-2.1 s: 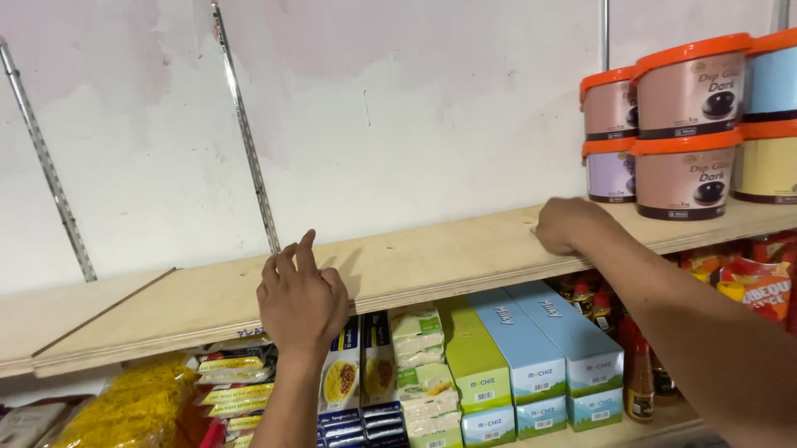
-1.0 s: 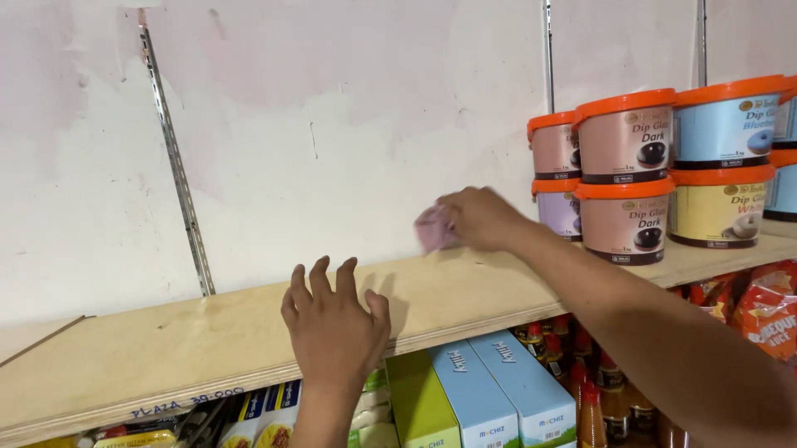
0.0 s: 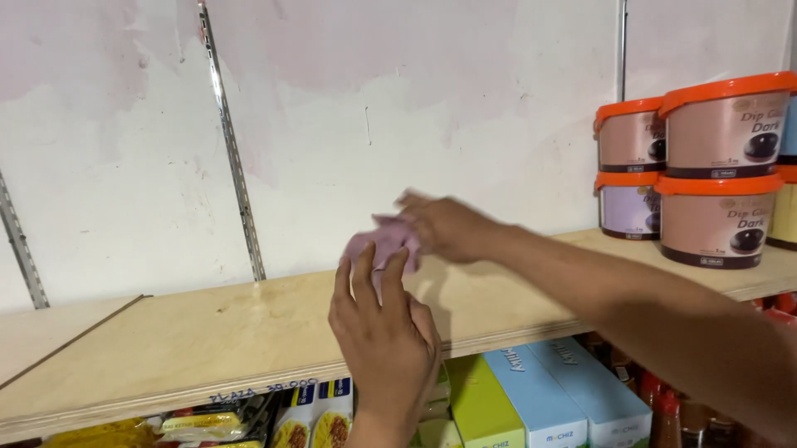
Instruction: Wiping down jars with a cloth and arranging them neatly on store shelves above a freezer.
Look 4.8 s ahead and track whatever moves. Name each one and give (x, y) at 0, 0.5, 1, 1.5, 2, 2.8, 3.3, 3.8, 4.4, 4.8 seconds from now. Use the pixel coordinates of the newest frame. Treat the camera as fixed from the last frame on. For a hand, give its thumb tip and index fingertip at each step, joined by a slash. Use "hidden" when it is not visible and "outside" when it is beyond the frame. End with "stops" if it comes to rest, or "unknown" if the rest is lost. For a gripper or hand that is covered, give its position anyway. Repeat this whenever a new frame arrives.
pink cloth: (384, 243) (442, 258) (372, 230) (337, 296) (327, 298) (340, 301) (96, 374) (226, 342) (350, 227) (356, 254)
left hand: (408, 301)/(397, 251) (298, 317)/(282, 270) (301, 318)/(269, 264) (291, 303)/(243, 271) (191, 367)/(176, 292) (340, 303)/(327, 304) (50, 354)/(34, 380) (210, 369)/(193, 358) (377, 269)/(375, 238) (352, 278)/(338, 286)
right hand: (413, 246)/(399, 222) (436, 262)/(454, 270) (361, 200)/(394, 185) (331, 310)/(320, 311) (318, 316)/(328, 288) (352, 322)/(357, 269) (385, 311)/(381, 268) (392, 309)/(381, 272) (387, 307)/(383, 298) (388, 303)/(391, 307)

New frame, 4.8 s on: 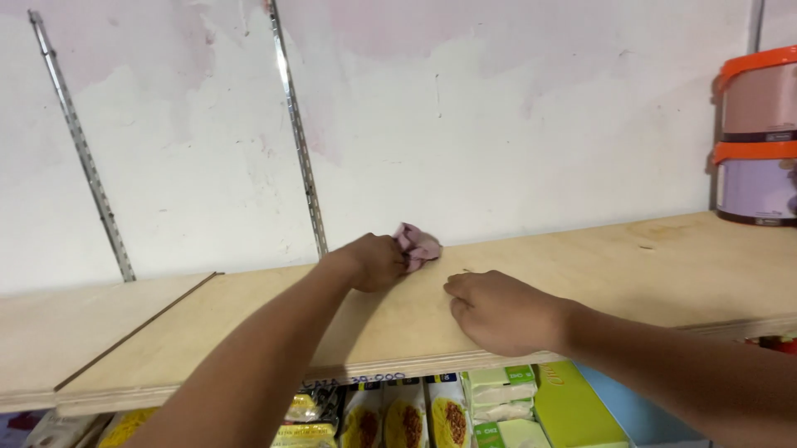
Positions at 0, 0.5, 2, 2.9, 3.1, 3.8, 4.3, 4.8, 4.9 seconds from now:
pink cloth: (417, 245) (238, 207) (360, 269) outside outside outside outside outside outside
left hand: (412, 271)/(397, 279) (254, 235)/(255, 242) (355, 250)/(361, 257) outside outside outside outside outside outside
right hand: (458, 305)/(459, 309) (451, 304)/(469, 314) (448, 306)/(448, 294) outside outside outside outside outside outside

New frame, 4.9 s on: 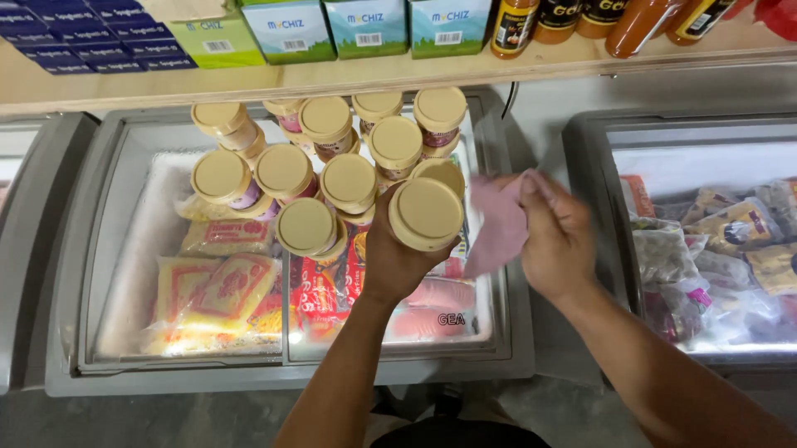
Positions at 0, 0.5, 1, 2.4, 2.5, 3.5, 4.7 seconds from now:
pink cloth: (501, 221) (473, 157) (473, 169) (458, 180) (473, 183) (460, 207) (491, 178)
small cream Collins jar: (426, 215) (451, 208) (443, 199) (441, 201) (431, 196) (427, 167) (414, 141)
left hand: (457, 237)/(415, 186) (484, 239)/(441, 163) (463, 233)/(432, 157) (453, 231)/(431, 160) (447, 227)/(430, 159) (455, 220)/(415, 128) (386, 132)/(414, 127)
right hand: (502, 204)/(471, 211) (469, 183)/(464, 156) (489, 202)/(479, 197) (464, 190)/(445, 168) (467, 183)/(456, 166) (484, 211)/(462, 196) (518, 158)/(491, 145)

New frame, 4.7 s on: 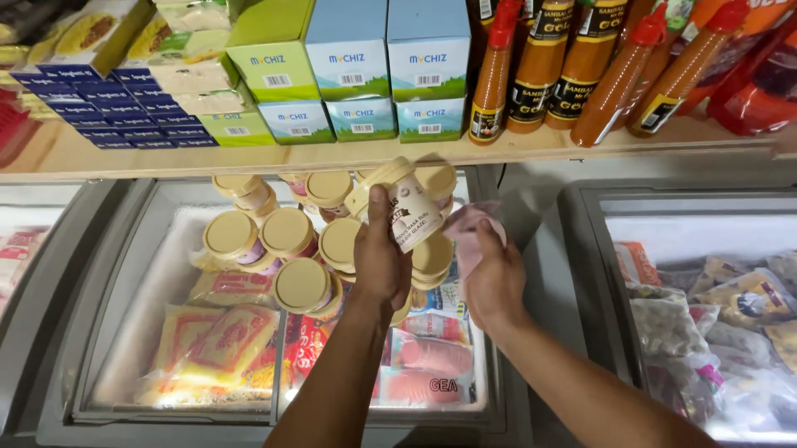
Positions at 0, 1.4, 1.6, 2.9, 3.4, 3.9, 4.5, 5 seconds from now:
pink cloth: (471, 236) outside outside outside outside outside outside outside
small cream Collins jar: (398, 205) outside outside outside outside outside outside outside
left hand: (377, 198)/(404, 192) outside outside outside outside outside outside outside
right hand: (491, 220)/(471, 208) outside outside outside outside outside outside outside

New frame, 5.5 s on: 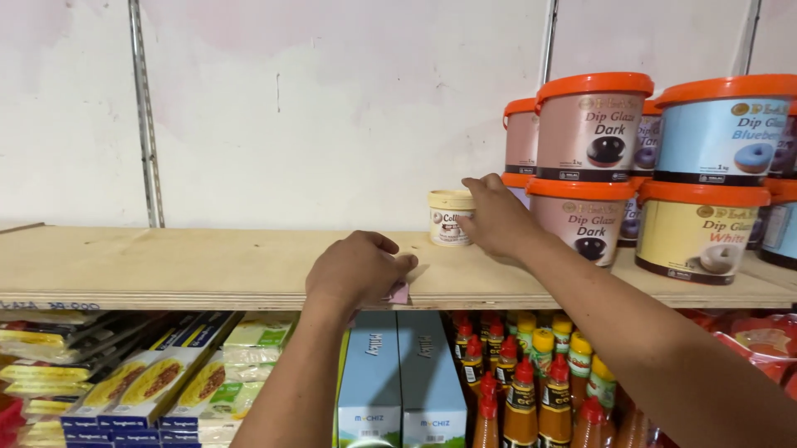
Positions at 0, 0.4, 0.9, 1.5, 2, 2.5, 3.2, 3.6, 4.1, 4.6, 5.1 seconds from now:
pink cloth: (397, 292) (390, 293) (395, 288) (392, 288) (395, 270) outside outside outside outside outside outside
small cream Collins jar: (452, 218) (453, 216) (452, 209) (454, 211) (465, 206) stops
left hand: (412, 260)/(389, 255) (409, 258)/(385, 253) (408, 257)/(390, 253) (408, 256)/(386, 250) (410, 256)/(394, 245) (420, 431)/(443, 410) outside outside outside outside outside
right hand: (459, 221)/(469, 181) (468, 240)/(473, 204) (462, 243)/(476, 232) (461, 244)/(470, 234) (468, 229)/(477, 224) outside/(442, 438) outside outside outside outside outside

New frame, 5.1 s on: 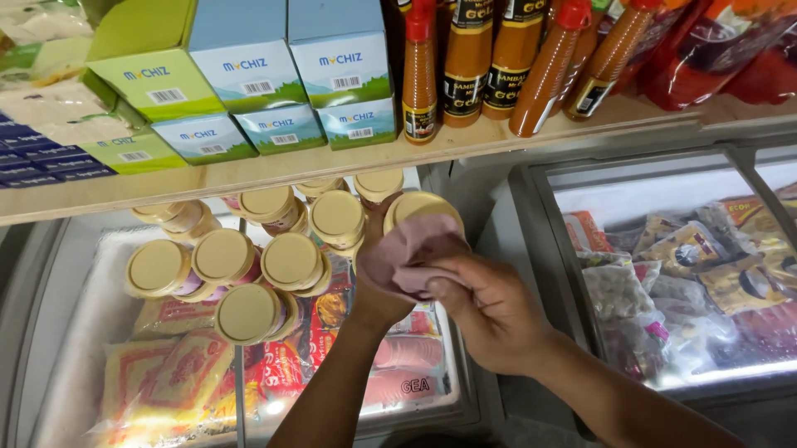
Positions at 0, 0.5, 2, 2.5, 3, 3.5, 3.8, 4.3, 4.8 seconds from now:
pink cloth: (411, 255) (472, 216) (558, 151) outside outside outside outside outside outside
small cream Collins jar: (423, 224) (423, 230) (468, 8) hidden hidden outside outside outside outside
left hand: (452, 271)/(438, 220) (467, 262)/(412, 193) (525, 24)/outside unknown
right hand: (449, 284)/(429, 265) (470, 210)/(457, 185) (543, 128)/(546, 97) outside outside outside outside outside outside

